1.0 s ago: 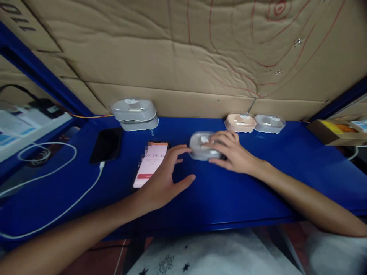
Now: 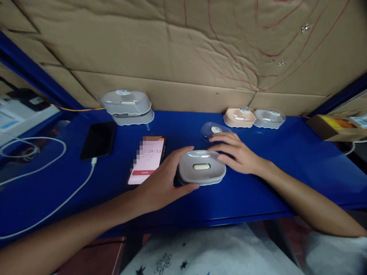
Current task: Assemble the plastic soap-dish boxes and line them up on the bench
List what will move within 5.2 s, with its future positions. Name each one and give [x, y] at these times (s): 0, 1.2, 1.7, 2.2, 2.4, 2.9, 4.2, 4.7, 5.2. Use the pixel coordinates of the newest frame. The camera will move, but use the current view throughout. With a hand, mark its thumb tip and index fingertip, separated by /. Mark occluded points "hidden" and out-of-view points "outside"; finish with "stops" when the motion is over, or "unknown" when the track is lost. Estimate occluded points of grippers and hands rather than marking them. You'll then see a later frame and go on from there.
clear plastic soap-dish lid: [215, 131] [211, 121] [211, 121] [211, 121] [211, 121] [217, 135] [212, 153] [289, 141] hidden
grey slotted soap-dish body: [201, 167] [209, 138] [192, 155] [190, 158] [190, 159] [194, 165] [212, 159] [288, 145] hidden
cream oval soap-dish tray: [201, 167] [196, 167] [185, 170] [190, 157] [191, 158] [195, 164] [213, 158] hidden hidden
left hand: [197, 184]/[192, 149] [191, 169]/[192, 159] [172, 141]/[186, 143] [177, 147]/[187, 147] [176, 146]/[184, 147] [181, 149]/[187, 155] [186, 152]/[186, 146] [191, 163]/[193, 161] [193, 165]/[195, 165]
right hand: [216, 160]/[208, 151] [215, 151]/[213, 142] [206, 176]/[198, 157] [206, 172]/[195, 154] [212, 146]/[210, 127] [215, 148]/[215, 127] [216, 178]/[208, 149] [289, 154]/[284, 138] unknown

